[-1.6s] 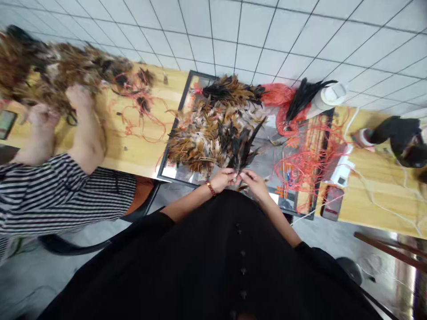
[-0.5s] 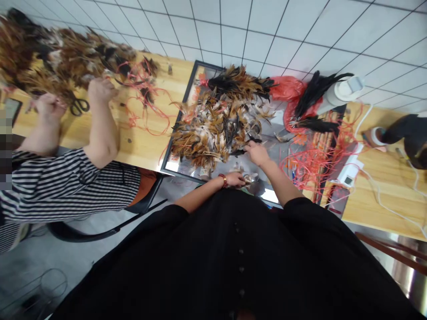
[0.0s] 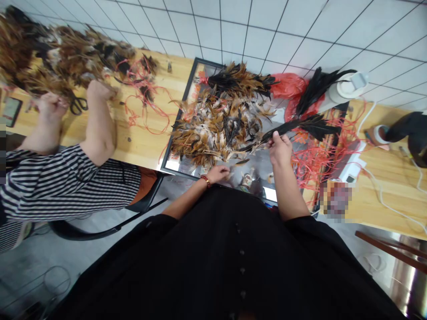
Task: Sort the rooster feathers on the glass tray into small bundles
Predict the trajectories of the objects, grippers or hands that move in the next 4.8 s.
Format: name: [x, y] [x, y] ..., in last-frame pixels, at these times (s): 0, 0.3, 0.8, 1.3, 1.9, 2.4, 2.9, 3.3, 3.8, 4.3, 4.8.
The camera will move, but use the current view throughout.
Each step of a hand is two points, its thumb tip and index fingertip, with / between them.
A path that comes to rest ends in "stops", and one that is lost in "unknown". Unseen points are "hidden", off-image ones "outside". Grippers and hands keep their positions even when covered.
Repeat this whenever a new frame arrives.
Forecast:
small fan of black feathers: [280, 131] [257, 139] [237, 134] [245, 139] [197, 136] [222, 134] [229, 141] [226, 144] [231, 143] [200, 138] [224, 140]
left hand: [232, 175]/[231, 174] [246, 160]/[245, 163] [237, 159]/[237, 164] [235, 158]/[238, 162] [213, 150]/[217, 154] [230, 153]/[233, 156] [239, 161]/[239, 163] [239, 160]/[237, 162] [240, 162]/[237, 168] [223, 149]/[224, 155] [228, 150]/[228, 154]
right hand: [274, 130]/[275, 138] [253, 141]/[255, 145] [238, 150]/[242, 151] [244, 150]/[247, 157] [224, 141]/[230, 145] [238, 150]/[244, 155] [239, 151]/[242, 158] [236, 154]/[240, 160] [233, 157]/[235, 164] [249, 150]/[246, 148] [252, 149]/[248, 150]

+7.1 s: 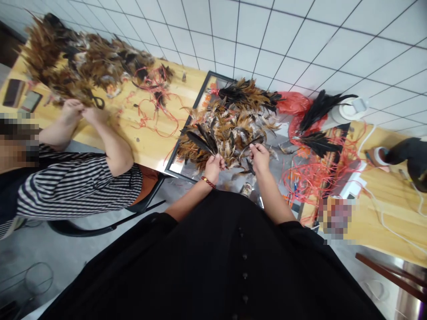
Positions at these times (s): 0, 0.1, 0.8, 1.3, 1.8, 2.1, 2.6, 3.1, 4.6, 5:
small fan of black feathers: [204, 141] [213, 140] [217, 141] [247, 147] [235, 146] [211, 139] [205, 139] [217, 131] [246, 146] [256, 150]
left hand: [221, 152]/[221, 159] [226, 152]/[227, 159] [229, 154]/[227, 162] [239, 162]/[234, 165] [240, 163]/[235, 171] [225, 155]/[225, 160] [219, 151]/[219, 159] [232, 146]/[230, 150] [247, 163]/[242, 170] [251, 172]/[249, 176]
right hand: [249, 143]/[253, 151] [245, 145]/[249, 152] [250, 163]/[249, 162] [244, 166]/[242, 165] [259, 159]/[256, 158] [245, 158]/[242, 157] [244, 151]/[247, 154] [248, 164]/[250, 164] [251, 157]/[254, 158] [246, 163]/[248, 167]

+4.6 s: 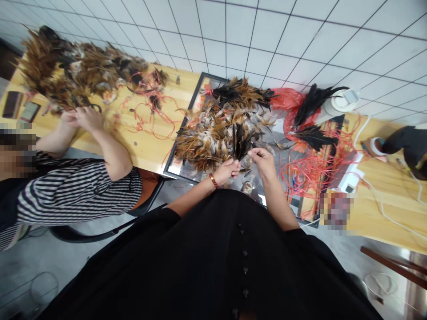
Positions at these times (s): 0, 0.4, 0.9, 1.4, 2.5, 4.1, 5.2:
small fan of black feathers: [240, 143] [250, 147] [225, 145] [201, 136] [249, 142] [190, 140] [174, 142]
left hand: [242, 159]/[238, 167] [247, 168]/[245, 173] [237, 158]/[237, 162] [219, 150]/[220, 154] [244, 160]/[241, 163] [208, 150]/[208, 156] [195, 150]/[196, 154]
right hand: [245, 153]/[249, 155] [241, 160]/[244, 164] [233, 175]/[240, 149] [256, 147]/[255, 146] [249, 162]/[252, 160] unknown

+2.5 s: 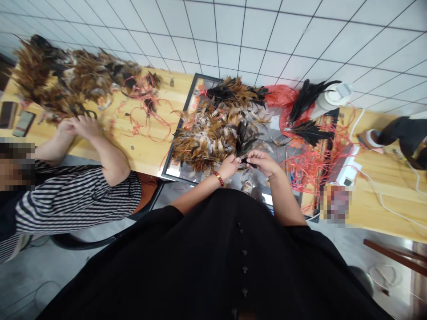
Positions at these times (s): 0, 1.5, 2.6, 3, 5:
small fan of black feathers: [245, 140] [186, 141] [170, 144] [155, 154] [161, 149]
left hand: [241, 158]/[238, 162] [205, 151]/[205, 156] [192, 151]/[193, 155] [178, 157]/[180, 163] [182, 156]/[184, 161]

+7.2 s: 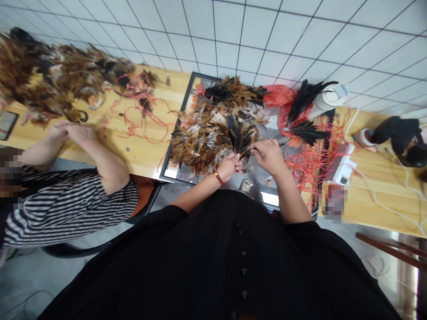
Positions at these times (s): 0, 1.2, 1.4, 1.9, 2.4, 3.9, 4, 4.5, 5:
small fan of black feathers: [240, 137] [241, 149] [230, 142] [229, 134] [227, 137] [191, 141] [190, 140] [196, 139] [185, 141]
left hand: [242, 153]/[238, 158] [240, 166]/[237, 171] [234, 161]/[232, 166] [232, 155]/[233, 159] [234, 155]/[233, 160] [208, 155]/[206, 160] [208, 156]/[206, 160] [214, 155]/[212, 161] [205, 158]/[204, 164]
right hand: [253, 149]/[250, 149] [244, 158]/[246, 159] [273, 145]/[274, 142] [255, 156]/[256, 157] [258, 149]/[259, 148] [253, 150]/[255, 153] [257, 148]/[259, 153] [249, 145]/[252, 141] [233, 143]/[233, 141]

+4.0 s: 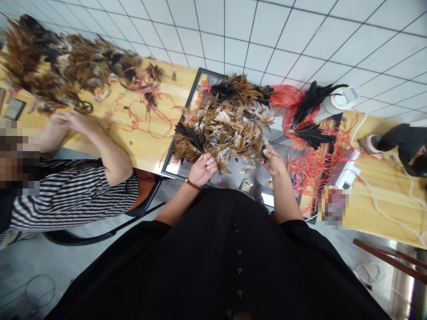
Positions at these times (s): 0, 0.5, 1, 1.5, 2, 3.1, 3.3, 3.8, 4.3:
small fan of black feathers: [193, 138] [199, 137] [188, 138] [186, 138] [188, 137] [167, 139] [177, 137] [166, 144] [161, 147]
loose pile of brown feathers: [223, 132] [223, 132] [223, 132] [223, 132] [221, 131] [211, 132] [217, 135] [210, 138] [208, 138]
left hand: [210, 154]/[208, 159] [215, 154]/[213, 160] [207, 156]/[205, 163] [204, 155]/[204, 160] [206, 155]/[206, 161] [187, 152]/[188, 158] [194, 152]/[196, 158] [188, 158]/[189, 164] [182, 160]/[183, 166]
right hand: [260, 149]/[262, 154] [251, 146]/[255, 141] [235, 142]/[236, 140] [239, 138]/[237, 140] [227, 131]/[227, 129] [224, 121]/[218, 117] [240, 144]/[235, 142] [208, 113]/[203, 112] [232, 124]/[226, 123]

